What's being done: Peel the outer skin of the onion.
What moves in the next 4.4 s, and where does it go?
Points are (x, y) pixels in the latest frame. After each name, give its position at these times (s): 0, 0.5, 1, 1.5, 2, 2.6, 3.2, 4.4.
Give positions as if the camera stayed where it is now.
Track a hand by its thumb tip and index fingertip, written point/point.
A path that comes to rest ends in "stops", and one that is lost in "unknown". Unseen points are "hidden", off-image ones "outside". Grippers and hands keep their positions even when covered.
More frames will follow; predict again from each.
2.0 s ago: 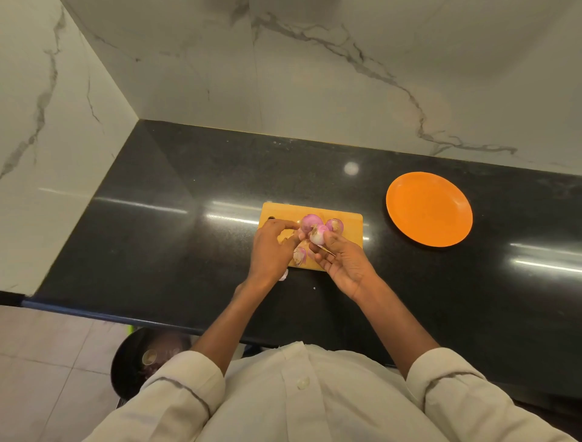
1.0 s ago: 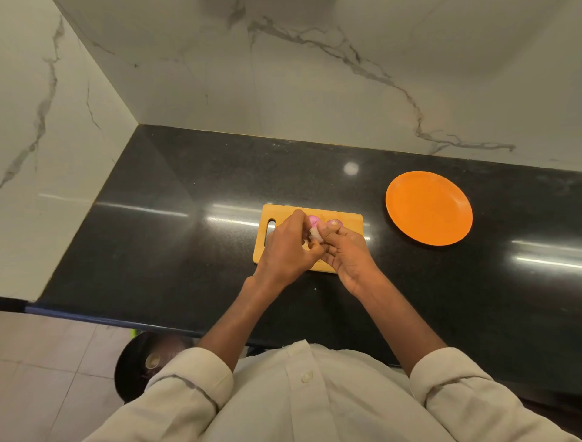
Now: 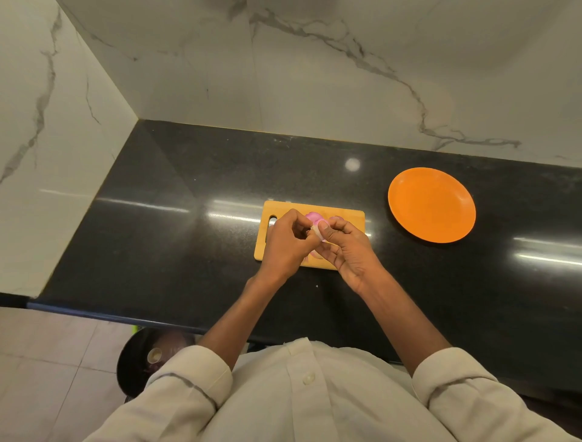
small pink onion: (319, 230) (325, 230) (327, 233) (322, 231) (318, 234) (317, 230) (316, 225) (324, 219)
left hand: (321, 231)/(310, 231) (319, 235)/(315, 229) (323, 233)/(319, 229) (304, 231)/(307, 235) (309, 230)/(308, 233) (313, 233)/(312, 238) (310, 231)/(303, 231) (313, 222)/(311, 222)
right hand: (319, 226)/(320, 224) (327, 217)/(324, 222) (325, 216)/(320, 227) (327, 220)/(320, 226) (319, 235)/(314, 223) (311, 242)/(314, 220) (311, 237)/(315, 215) (321, 225)/(324, 213)

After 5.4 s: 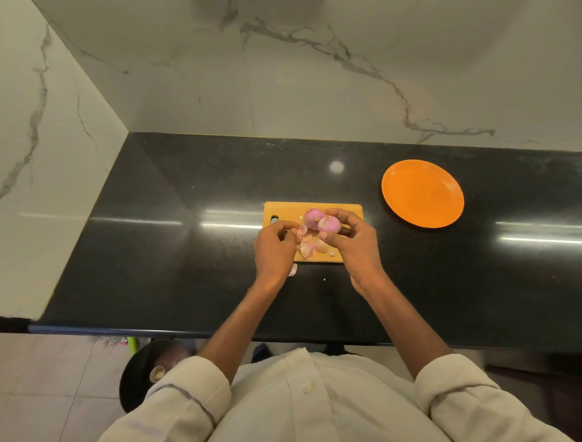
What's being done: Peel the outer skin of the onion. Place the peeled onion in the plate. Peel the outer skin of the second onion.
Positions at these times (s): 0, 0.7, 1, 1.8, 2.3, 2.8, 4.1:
small pink onion: (329, 225) (325, 232) (328, 233) (401, 201) (422, 194) stops
left hand: (291, 231)/(300, 229) (280, 238)/(290, 226) (316, 228)/(315, 219) (358, 202)/(365, 201) (382, 217)/(385, 212) (315, 207)/(325, 196) (318, 224)/(318, 206)
right hand: (319, 236)/(325, 213) (331, 224)/(320, 226) (339, 216)/(316, 233) (393, 203)/(402, 197) (421, 192)/(426, 189) (413, 198)/(428, 180) (331, 224)/(331, 207)

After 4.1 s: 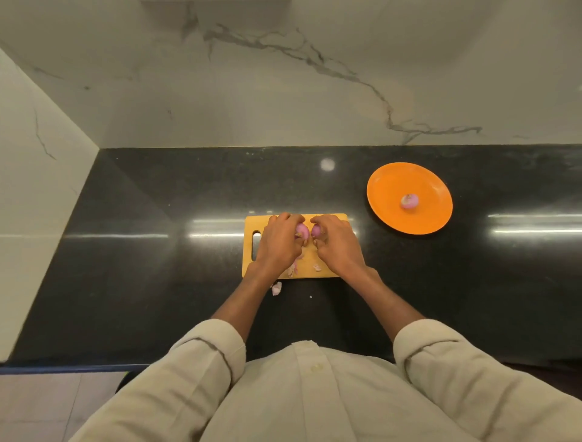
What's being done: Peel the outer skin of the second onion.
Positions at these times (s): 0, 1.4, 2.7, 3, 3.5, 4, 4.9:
larger pink onion: (299, 234) (313, 203) (315, 218) (319, 215) (318, 215) (319, 228) (314, 225)
left hand: (301, 238)/(301, 218) (316, 203)/(312, 191) (301, 213)/(304, 211) (306, 219)/(307, 215) (296, 225)/(302, 223) (283, 234)/(290, 234) (299, 222)/(303, 223)
right hand: (314, 237)/(314, 220) (320, 206)/(320, 193) (314, 230)/(321, 204) (325, 217)/(326, 206) (326, 217)/(320, 210) (323, 219)/(320, 211) (318, 223)/(313, 209)

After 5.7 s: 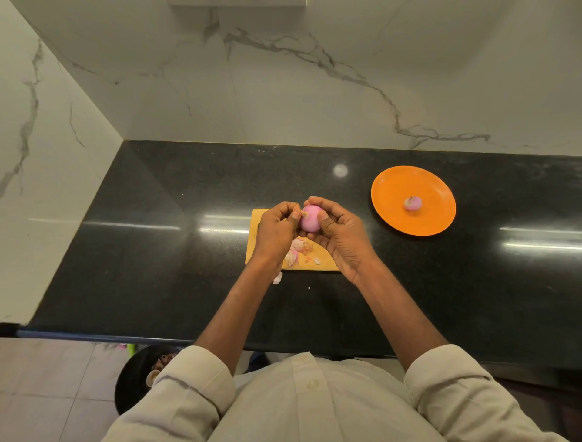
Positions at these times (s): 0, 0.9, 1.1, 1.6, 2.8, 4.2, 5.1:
larger pink onion: (312, 218) (316, 219) (316, 214) (315, 216) (315, 218) (303, 229) (310, 232)
left hand: (297, 213)/(305, 219) (295, 212)/(300, 216) (305, 212)/(303, 209) (302, 209)/(303, 211) (303, 209)/(300, 203) (297, 220)/(296, 217) (304, 228)/(297, 227)
right hand: (318, 215)/(311, 203) (326, 216)/(317, 204) (325, 212)/(317, 200) (323, 212)/(313, 201) (324, 212)/(314, 202) (309, 214)/(300, 216) (310, 209)/(303, 221)

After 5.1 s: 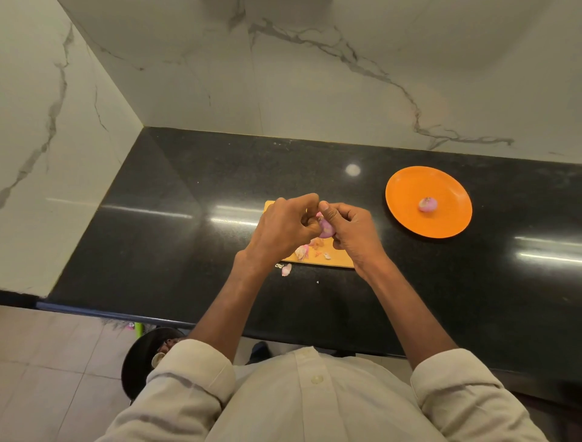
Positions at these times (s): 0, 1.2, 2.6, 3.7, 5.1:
larger pink onion: (324, 225) (326, 212) (326, 212) (323, 227) (322, 220)
left hand: (318, 221)/(311, 220) (315, 206)/(309, 204) (309, 211)/(307, 202) (315, 220)/(315, 217) (313, 222)/(306, 220)
right hand: (325, 203)/(317, 214) (331, 200)/(324, 199) (337, 209)/(324, 199) (329, 218)/(327, 209) (325, 204)/(322, 200)

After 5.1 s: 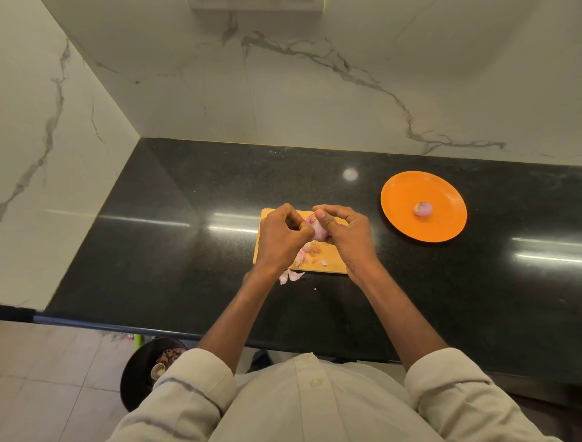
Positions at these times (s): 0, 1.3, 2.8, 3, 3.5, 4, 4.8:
larger pink onion: (317, 227) (319, 225) (324, 210) (321, 212) stops
left hand: (308, 229)/(302, 228) (311, 225)/(302, 226) (307, 205)/(307, 209) (299, 209)/(299, 213) (297, 211)/(299, 211) (312, 215)/(309, 209) (303, 213)/(304, 213)
right hand: (320, 211)/(317, 207) (322, 208)/(317, 205) (328, 207)/(333, 196) (330, 208)/(328, 199) (327, 213)/(320, 206) (327, 208)/(331, 203) (330, 214)/(323, 209)

